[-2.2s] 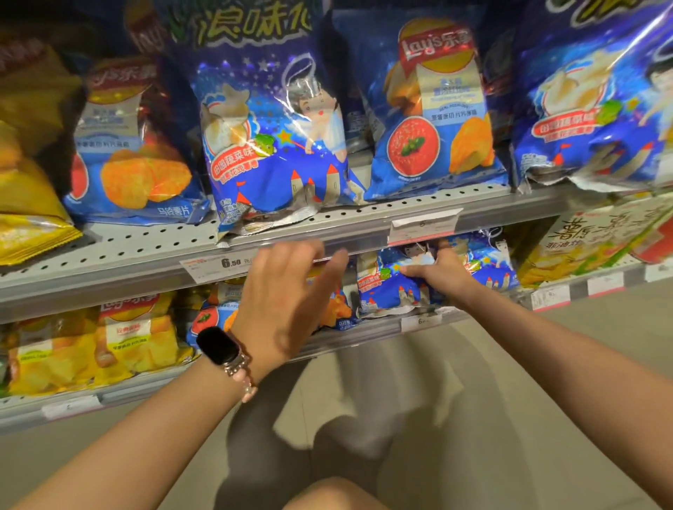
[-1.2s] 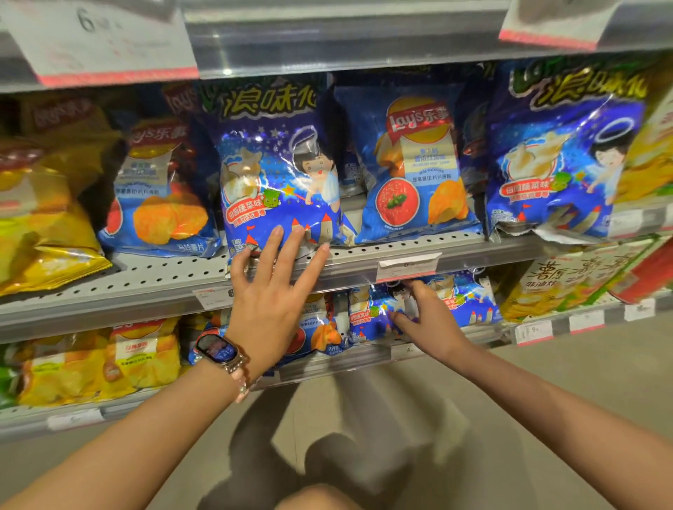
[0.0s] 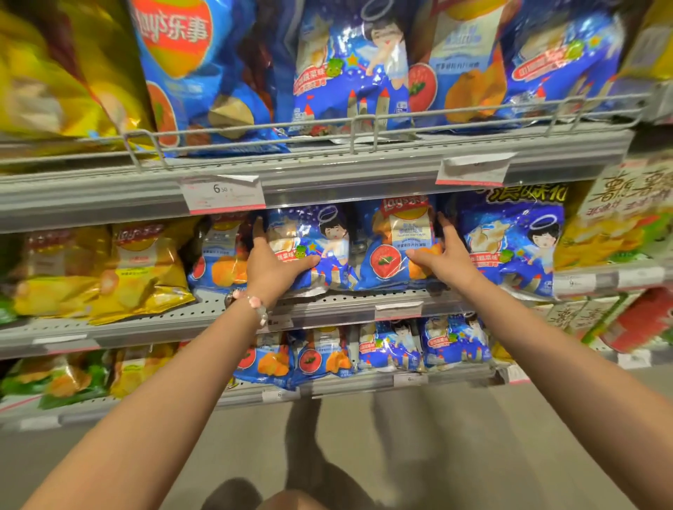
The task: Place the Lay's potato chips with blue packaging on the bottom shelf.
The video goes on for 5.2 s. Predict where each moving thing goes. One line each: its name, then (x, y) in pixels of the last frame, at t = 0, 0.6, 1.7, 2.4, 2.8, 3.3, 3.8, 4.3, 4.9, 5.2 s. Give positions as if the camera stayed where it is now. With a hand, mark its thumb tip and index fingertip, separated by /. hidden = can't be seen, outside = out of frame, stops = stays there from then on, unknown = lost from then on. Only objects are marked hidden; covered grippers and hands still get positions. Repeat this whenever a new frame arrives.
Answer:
purple Lonely God snack bag: (308, 247) (223, 274) (396, 248) (403, 253) (399, 253) (411, 252) stops
blue Lay's chip bag with white label: (397, 242) (316, 251) (307, 256) stops
purple Lonely God snack bag: (350, 68) (350, 68) (350, 68) (350, 68) (350, 68) (350, 68) (350, 68) (351, 62) (361, 51) (359, 44)
blue Lay's chip bag with white label: (457, 61) (457, 61) (457, 61) (457, 61) (457, 61) (457, 61) (457, 61) (453, 48) (472, 34) (482, 29)
left hand: (320, 257)/(268, 230) (224, 296)/(196, 254) (316, 262)/(302, 210) (288, 204)/(302, 124) (285, 199)/(307, 121) (287, 199)/(305, 121) (375, 134)/(334, 55) (388, 108)/(331, 24) (375, 90)/outside (366, 63)/outside
right hand: (407, 250)/(437, 213) (320, 258)/(357, 217) (401, 228)/(416, 202) (414, 239)/(435, 215) (414, 240)/(445, 215) (427, 235)/(431, 209) (455, 93)/(484, 26) (441, 72)/outside (457, 62)/outside (466, 58)/outside

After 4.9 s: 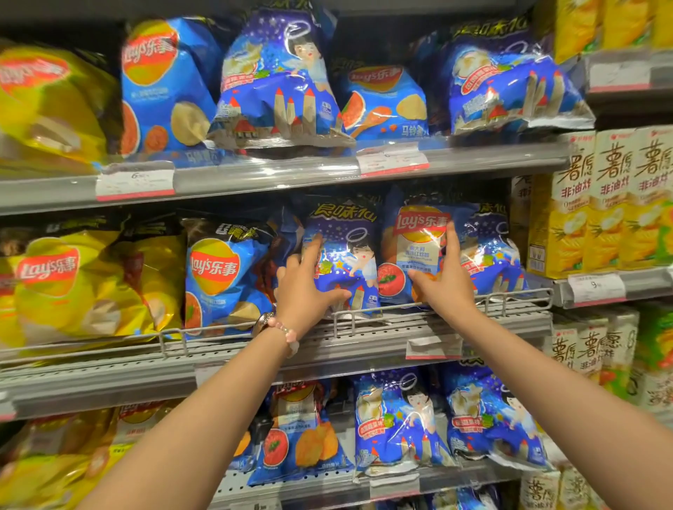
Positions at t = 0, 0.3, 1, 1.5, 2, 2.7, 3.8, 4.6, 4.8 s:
purple Lonely God snack bag: (342, 256) (339, 253) (344, 256) (308, 287) (294, 279) (360, 260) (431, 238) (398, 248) (397, 251)
blue Lay's chip bag with white label: (417, 247) (423, 245) (443, 231) (410, 239) (358, 254) hidden (345, 262) (329, 266) (330, 266)
left hand: (351, 291)/(317, 234) (343, 277)/(320, 228) (338, 278)/(315, 233) (297, 331)/(273, 262) (285, 330)/(259, 264) (356, 299)/(327, 245) (351, 292)/(311, 251) (326, 297)/(306, 265) (326, 295)/(307, 272)
right hand: (408, 269)/(450, 222) (413, 268)/(454, 222) (441, 245)/(481, 195) (407, 246)/(446, 201) (332, 290)/(366, 236) (349, 270)/(378, 233) (432, 235)/(453, 209) (401, 256)/(419, 231) (401, 257)/(421, 234)

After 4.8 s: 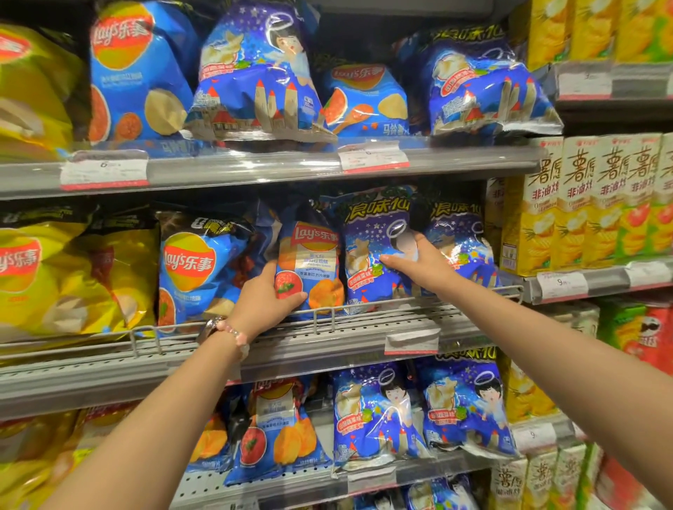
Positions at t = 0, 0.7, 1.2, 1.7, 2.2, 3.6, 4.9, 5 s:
purple Lonely God snack bag: (376, 249) (386, 264) stops
purple Lonely God snack bag: (258, 76) (258, 76) (270, 75) (265, 69) (275, 86) outside outside outside
blue Lay's chip bag: (364, 100) (364, 100) (357, 111) (360, 125) (362, 126) (346, 81) outside outside
left hand: (306, 292)/(287, 269) (302, 144)/(294, 121) (302, 97)/(243, 36) (315, 53)/(209, 47) (326, 80)/(217, 47) outside outside outside
right hand: (380, 255)/(400, 233) (353, 150)/(353, 130) (353, 107)/(392, 72) (366, 105)/(395, 109) (363, 108)/(387, 114) (354, 92)/(377, 84) outside/(393, 12) (375, 1)/(419, 29)

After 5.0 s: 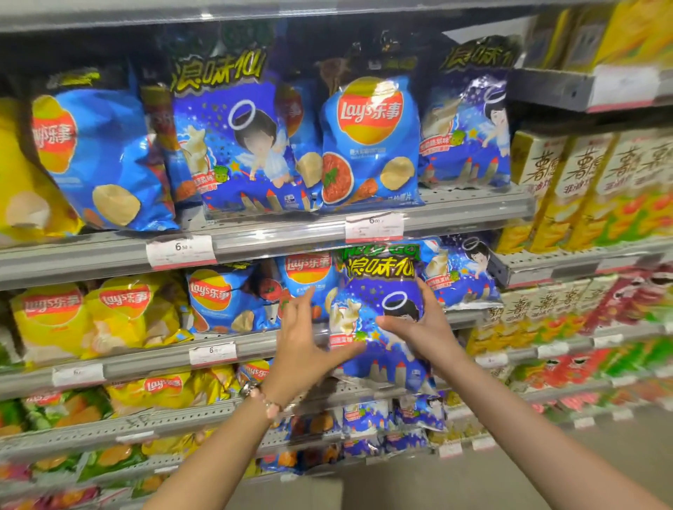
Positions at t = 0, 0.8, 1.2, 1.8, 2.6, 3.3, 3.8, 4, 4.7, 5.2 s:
purple Lonely God snack bag: (381, 315) (397, 301) (381, 279) (366, 281) stops
blue Lay's chip bag: (309, 282) (302, 290) (299, 290) (287, 292) stops
purple Lonely God snack bag: (237, 128) (237, 128) (237, 128) (237, 128) (237, 128) (243, 137) (260, 148) (245, 153) (179, 183) (215, 172)
blue Lay's chip bag: (369, 137) (369, 137) (369, 137) (369, 137) (369, 137) (369, 140) (378, 128) (375, 122) (270, 148) (296, 129)
left hand: (365, 345)/(316, 285) (306, 303)/(276, 284) (302, 304)/(275, 287) (293, 304)/(267, 294) (306, 233)/(280, 213) (289, 169)/(173, 120) (298, 179)/(180, 97) (292, 194)/(154, 106) (248, 234)/(77, 170) (270, 240)/(115, 164)
right hand: (376, 323)/(409, 278) (397, 300)/(407, 267) (380, 267)/(389, 253) (370, 266)/(379, 251) (388, 230)/(382, 209) (376, 169)/(411, 114) (397, 152)/(423, 116) (396, 147)/(422, 110) (283, 162)/(301, 124) (281, 159)/(307, 122)

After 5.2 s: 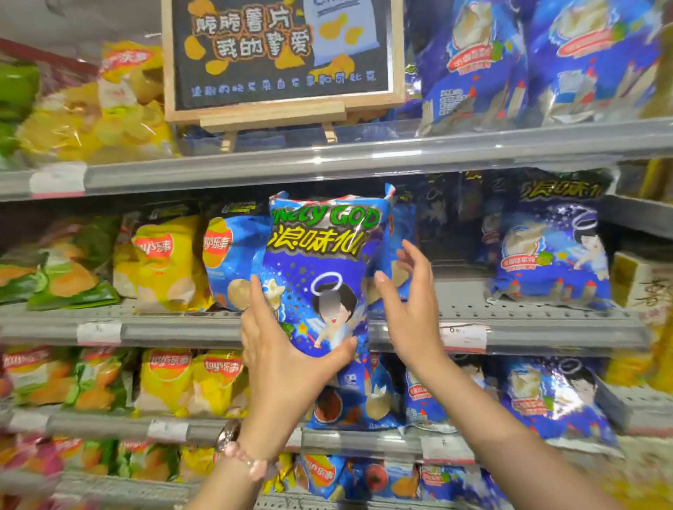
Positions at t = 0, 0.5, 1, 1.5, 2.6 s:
purple Lonely God snack bag: (321, 279) (405, 286) (479, 250) (455, 245) (452, 247)
blue Lay's chip bag: (391, 252) (322, 257) (350, 261) stops
blue Lay's chip bag: (233, 258) (233, 258) (233, 258) (233, 258) (250, 260)
left hand: (358, 344)/(256, 272) (399, 368)/(341, 275) (370, 287)/(310, 232) (345, 277)/(282, 245) (349, 287)/(296, 236)
right hand: (375, 274)/(399, 243) (400, 292)/(435, 257) (480, 247)/(498, 223) (459, 242)/(472, 227) (449, 271)/(514, 220)

